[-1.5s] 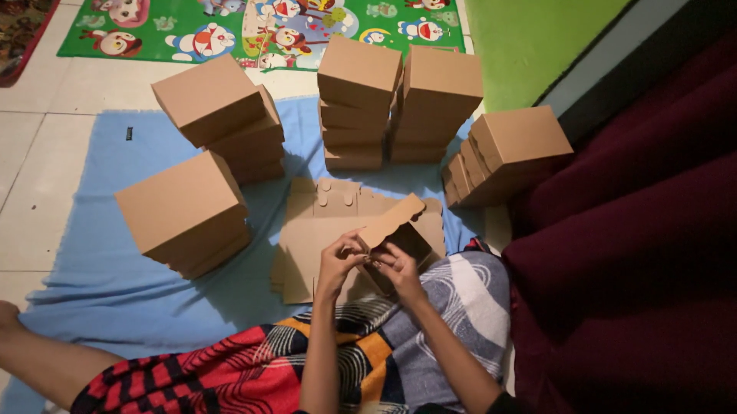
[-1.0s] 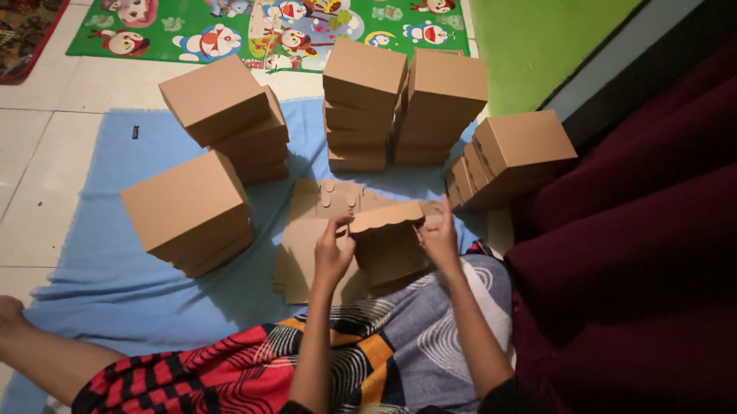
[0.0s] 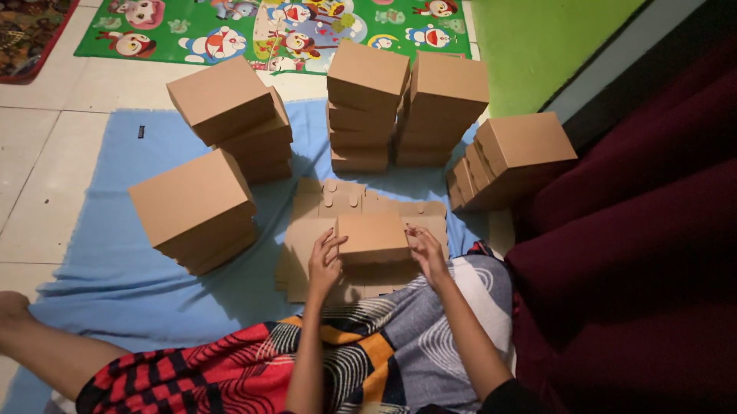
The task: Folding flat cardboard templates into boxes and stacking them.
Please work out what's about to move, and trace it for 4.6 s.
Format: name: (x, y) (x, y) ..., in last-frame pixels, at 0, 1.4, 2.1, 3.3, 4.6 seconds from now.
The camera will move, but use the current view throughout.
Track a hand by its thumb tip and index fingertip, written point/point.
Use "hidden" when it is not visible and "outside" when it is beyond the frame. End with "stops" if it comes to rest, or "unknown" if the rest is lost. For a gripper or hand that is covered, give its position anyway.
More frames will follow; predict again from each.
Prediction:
brown cardboard box: (374, 244) (409, 223) (551, 132) (561, 125) (561, 125)
left hand: (340, 260)/(346, 238) (364, 271)/(358, 253) (349, 270)/(320, 257) (329, 274)/(303, 279) (326, 273)/(308, 289)
right hand: (415, 236)/(408, 223) (444, 225)/(443, 219) (597, 128)/(597, 124) (599, 205)/(579, 198) (379, 295)/(370, 269)

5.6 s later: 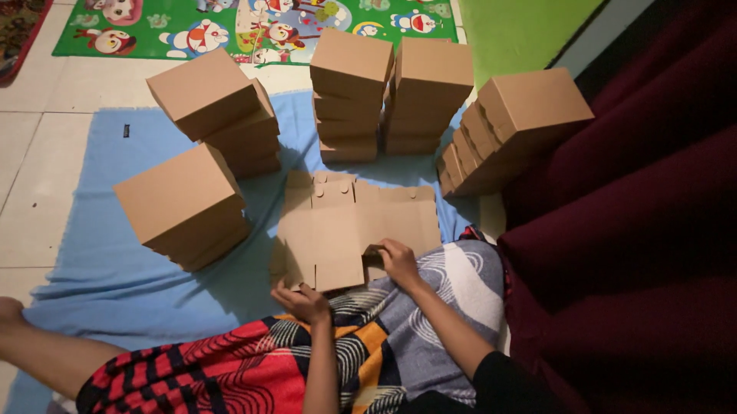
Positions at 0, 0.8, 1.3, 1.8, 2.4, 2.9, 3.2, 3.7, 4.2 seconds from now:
brown cardboard box template: (351, 230) (350, 227) (353, 222) (379, 203) (353, 257) (356, 255) (348, 222) (330, 215) (330, 214)
left hand: (301, 284)/(285, 278) (358, 276)/(312, 272) (328, 269)/(294, 282) (364, 275)/(340, 259) (266, 274)/(280, 267) (305, 290)/(301, 278) (348, 285)/(342, 278) (376, 261)/(373, 260) (378, 265)/(383, 275)
right hand: (377, 251)/(375, 246) (388, 246)/(387, 245) (392, 242)/(390, 244) (432, 222)/(427, 222) (389, 262)/(392, 258) (419, 234)/(425, 210) (416, 179)/(399, 171) (409, 232)/(405, 231) (386, 239)/(393, 239)

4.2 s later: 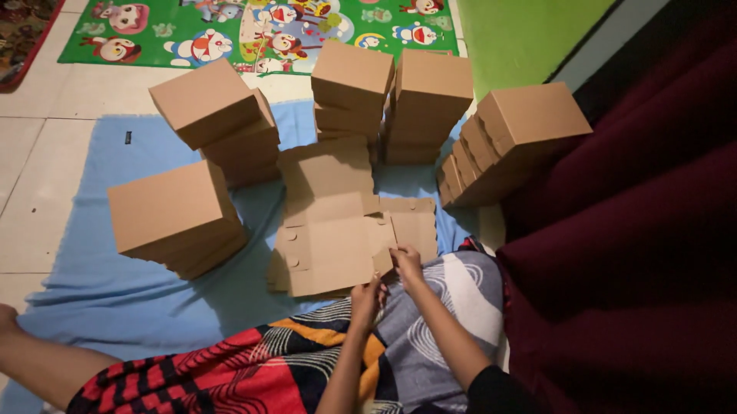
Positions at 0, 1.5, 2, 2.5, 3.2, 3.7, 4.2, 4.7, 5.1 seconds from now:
brown cardboard box template: (332, 221) (334, 214) (329, 217) (326, 217) (326, 216) (340, 216) (340, 217) (343, 215) (348, 214)
left hand: (379, 274)/(383, 284) (367, 268)/(372, 253) (368, 268)/(375, 258) (367, 266)/(377, 257) (339, 267)/(340, 254) (303, 278)/(296, 269) (319, 279)/(316, 277) (331, 285)/(321, 281) (338, 283)/(328, 277)
right hand: (387, 247)/(394, 247) (381, 255)/(380, 251) (379, 256)/(379, 252) (380, 256)/(381, 252) (372, 258)/(377, 261) (397, 247)/(401, 252) (400, 246)/(405, 253) (337, 301)/(332, 292) (361, 263)/(364, 266)

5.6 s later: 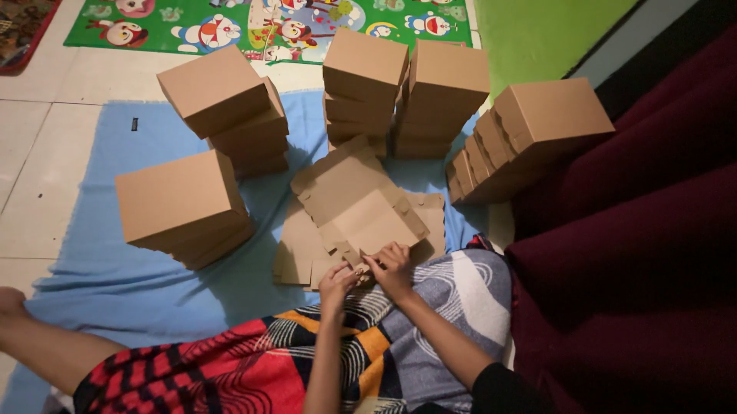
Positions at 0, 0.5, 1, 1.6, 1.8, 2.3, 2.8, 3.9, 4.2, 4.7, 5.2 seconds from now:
brown cardboard box template: (357, 205) (350, 206) (350, 206) (346, 209) (340, 214) (336, 222) (342, 225) (370, 218) stops
left hand: (359, 275)/(346, 263) (353, 275)/(339, 268) (353, 278)/(342, 266) (356, 262)/(341, 260) (341, 264)/(326, 261) (329, 288)/(317, 258) (332, 250)/(337, 234) (391, 238)/(394, 231) (387, 246)/(390, 239) stops
right hand: (363, 257)/(369, 260) (362, 270)/(357, 267) (365, 279)/(350, 261) (357, 272)/(358, 272) (370, 267)/(364, 262) (369, 249)/(391, 231) (380, 250)/(384, 235) (398, 240)/(401, 238) stops

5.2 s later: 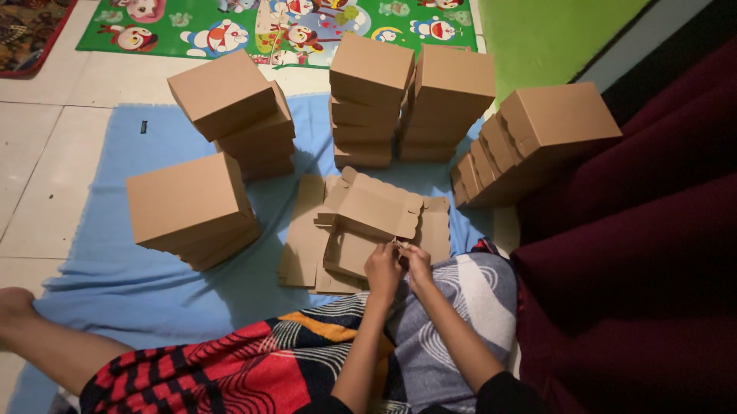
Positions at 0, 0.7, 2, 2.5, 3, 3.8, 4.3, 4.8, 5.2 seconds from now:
brown cardboard box template: (368, 224) (367, 225) (394, 233) (384, 241) (363, 231) (379, 237) (387, 237) (381, 237) (377, 240)
left hand: (388, 254)/(392, 248) (394, 254)/(394, 251) (369, 284)/(356, 267) (351, 276)/(351, 270) (345, 277)/(344, 269) (348, 289)/(348, 280) (354, 281)/(354, 267) (351, 277)/(349, 271) (350, 274)/(348, 270)
right hand: (398, 248)/(401, 247) (399, 243)/(401, 243) (427, 248)/(435, 247) (406, 255)/(410, 252) (367, 259)/(365, 238) (325, 259)/(327, 251) (355, 236)/(353, 229) (361, 258)/(356, 251) (366, 271)/(358, 263)

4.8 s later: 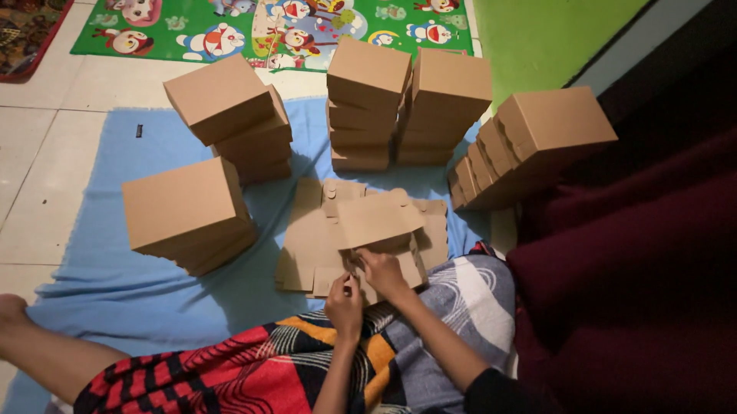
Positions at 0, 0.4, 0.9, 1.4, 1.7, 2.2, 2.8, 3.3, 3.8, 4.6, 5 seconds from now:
brown cardboard box template: (382, 239) (378, 242) (377, 241) (379, 242) (378, 240) (378, 238) (376, 240) (378, 238) (376, 234) (348, 241) (340, 248)
left hand: (352, 279)/(350, 273) (351, 277)/(349, 272) (345, 276)/(345, 271) (347, 278)/(348, 275) (350, 279)/(352, 278) (351, 278)/(350, 276) (355, 277)/(350, 273) (360, 272)/(351, 264) (348, 267)/(349, 250) (396, 259)/(377, 249) (364, 262)/(361, 262)
right hand: (363, 261)/(358, 253) (367, 273)/(359, 265) (368, 273)/(360, 265) (366, 274)/(357, 265) (364, 275)/(358, 265) (364, 279)/(355, 263) (364, 283)/(354, 268) (376, 269)/(367, 255) (412, 214)/(424, 211) (390, 249)/(388, 246) (383, 252)/(377, 249)

